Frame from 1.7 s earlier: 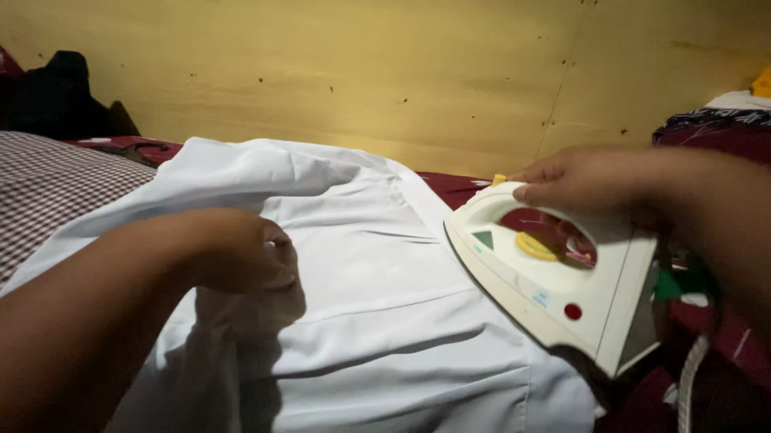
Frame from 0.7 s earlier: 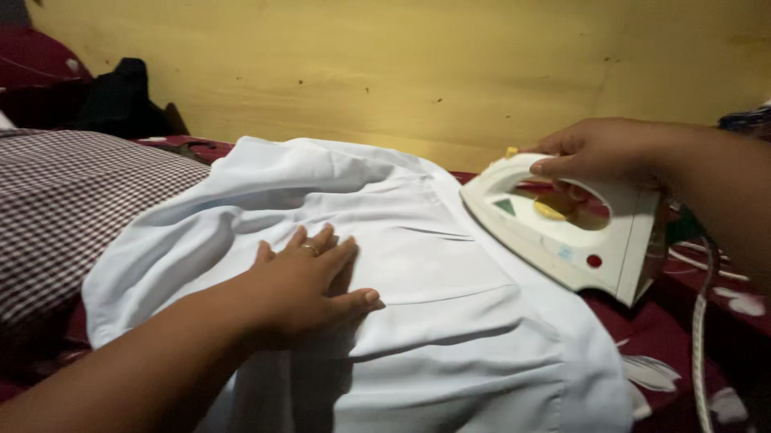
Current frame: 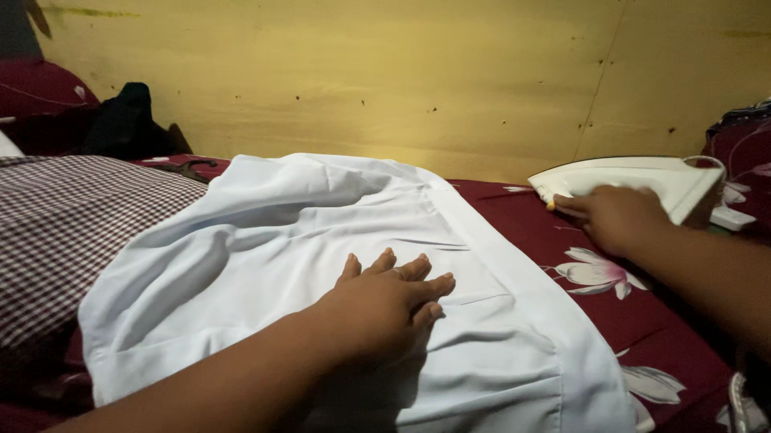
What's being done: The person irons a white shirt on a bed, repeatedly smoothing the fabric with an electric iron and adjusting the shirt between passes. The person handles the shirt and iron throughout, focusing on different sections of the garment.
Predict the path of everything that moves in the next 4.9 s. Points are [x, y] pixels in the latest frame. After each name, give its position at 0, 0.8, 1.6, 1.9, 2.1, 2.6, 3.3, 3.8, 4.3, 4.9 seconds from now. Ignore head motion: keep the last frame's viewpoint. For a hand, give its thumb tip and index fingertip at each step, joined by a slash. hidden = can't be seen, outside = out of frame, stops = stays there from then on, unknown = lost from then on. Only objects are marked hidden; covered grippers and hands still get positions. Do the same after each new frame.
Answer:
white electric iron: [632, 186] [591, 204] stops
white shirt: [343, 283] [355, 282] [404, 292] [369, 294] [381, 300] [382, 293] [362, 303] [364, 294] [377, 301] [356, 309]
left hand: [432, 317]/[448, 287] [492, 309]/[501, 300] [326, 278]/[330, 271] [188, 288]/[211, 263] [221, 230]/[216, 238] [225, 197]/[177, 201] [213, 325]/[257, 342] [160, 259]/[154, 244] [277, 260]/[276, 243] [250, 306]/[204, 267]
right hand: [575, 223]/[558, 208] [517, 223]/[518, 210] [571, 263]/[569, 260] [449, 233]/[448, 230] [358, 275]/[343, 263] [405, 242]/[402, 219] [367, 266]/[366, 236] [340, 353]/[323, 324] [387, 359]/[381, 296] [379, 273]/[373, 278]

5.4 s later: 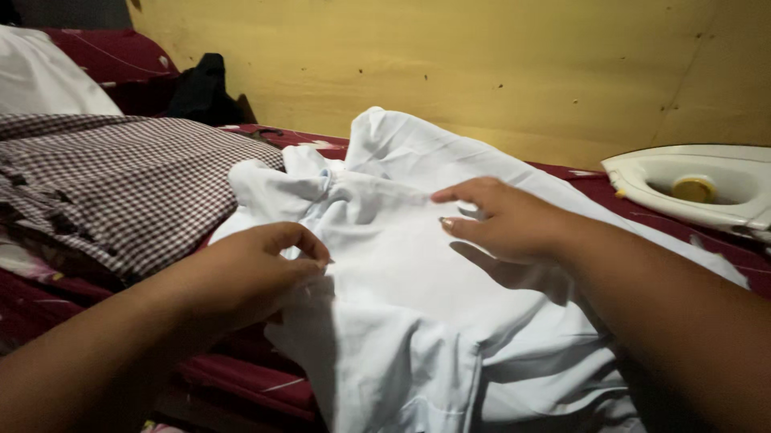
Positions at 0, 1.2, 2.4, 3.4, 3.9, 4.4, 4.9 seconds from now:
white electric iron: [699, 188] [699, 188] [699, 188] [730, 167] [558, 192] [507, 187] [499, 191]
white shirt: [434, 274] [467, 272] [467, 268] [461, 268] stops
left hand: [323, 273]/[323, 277] [304, 223]/[315, 221] [356, 195]/[319, 188] [395, 234]/[375, 199] [399, 252]/[369, 192] [354, 264]/[323, 191] [338, 250]/[312, 180]
right hand: [446, 228]/[433, 200] [639, 267]/[636, 234] [565, 198]/[551, 188] [697, 161]/[698, 136] [538, 141]/[540, 141] [481, 147]/[491, 164] [468, 147]/[474, 156]

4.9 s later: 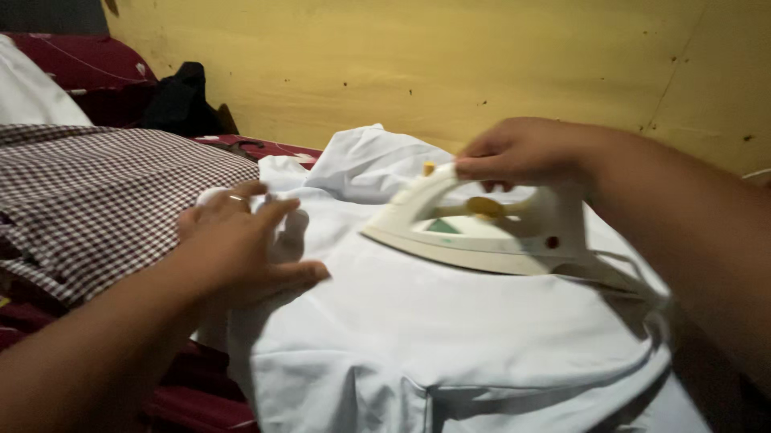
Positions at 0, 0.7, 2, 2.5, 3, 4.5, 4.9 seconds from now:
white electric iron: [482, 221] [450, 237] [379, 262] [435, 258] [519, 248] [419, 242] [354, 229]
white shirt: [440, 291] [435, 298] [419, 308] [431, 309] [431, 300] [423, 296] [423, 296]
left hand: [320, 276]/[294, 202] [271, 258]/[274, 235] [250, 266]/[240, 273] [259, 266]/[253, 270] [261, 204]/[246, 232] [293, 276]/[283, 212] [282, 276]/[271, 213]
right hand: [453, 169]/[459, 178] [433, 179]/[441, 189] [399, 192]/[403, 192] [428, 190]/[430, 189] [478, 186]/[482, 187] [400, 176]/[409, 180] [366, 170]/[381, 177]

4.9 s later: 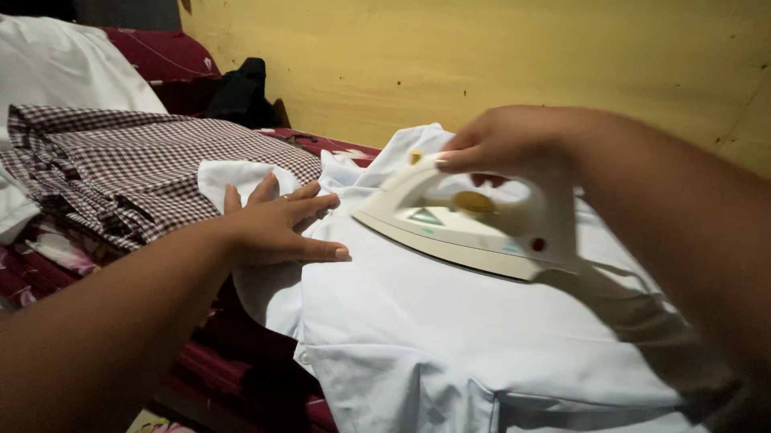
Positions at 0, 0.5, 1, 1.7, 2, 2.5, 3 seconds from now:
white electric iron: [472, 220] [447, 223] [483, 232] [611, 235] [588, 234] [705, 207] [707, 243]
left hand: [344, 264]/[333, 202] [331, 275]/[327, 200] [336, 274]/[333, 198] [313, 263]/[312, 230] [428, 235]/[409, 188] [435, 250]/[416, 212] [424, 242]/[414, 211]
right hand: [435, 165]/[446, 173] [405, 170]/[419, 177] [440, 177]/[451, 178] [585, 183]/[584, 188] [571, 186]/[567, 185] [709, 151]/[703, 152] [706, 182]/[693, 193]

